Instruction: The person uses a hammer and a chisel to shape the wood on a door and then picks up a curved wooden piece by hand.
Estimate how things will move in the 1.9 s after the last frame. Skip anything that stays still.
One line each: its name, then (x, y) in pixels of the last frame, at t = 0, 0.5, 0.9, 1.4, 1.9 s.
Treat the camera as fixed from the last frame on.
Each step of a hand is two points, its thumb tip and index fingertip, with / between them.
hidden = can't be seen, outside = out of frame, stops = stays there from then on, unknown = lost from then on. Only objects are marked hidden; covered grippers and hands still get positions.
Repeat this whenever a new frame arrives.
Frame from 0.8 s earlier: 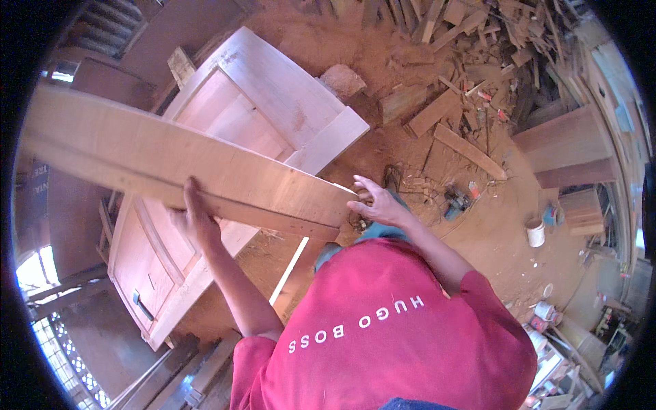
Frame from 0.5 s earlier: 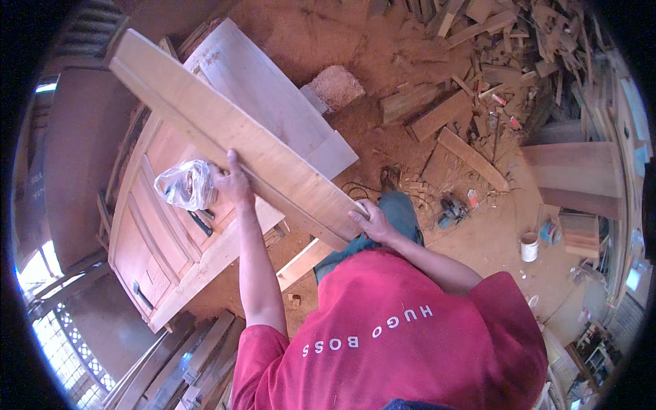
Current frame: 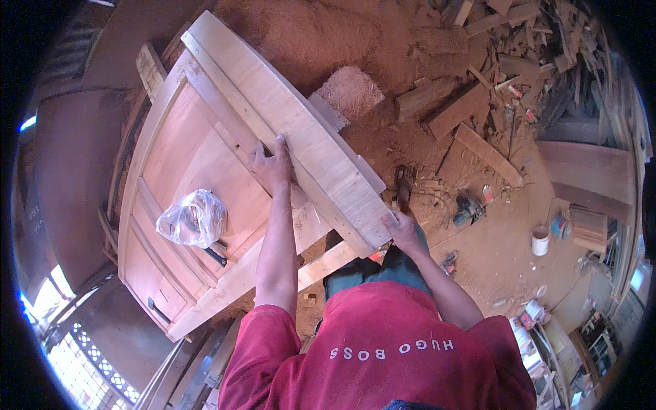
long light wooden board: (297, 138) (291, 143) (295, 146) (209, 266) (246, 398)
left hand: (280, 138)/(260, 142) (269, 124)/(257, 125) (275, 129)/(258, 131) (186, 282)/(189, 271) (245, 400)/(243, 391)
right hand: (382, 216)/(384, 215) (373, 197)/(377, 201) (375, 202)/(378, 204) (360, 277)/(359, 261) (224, 261)/(225, 245)

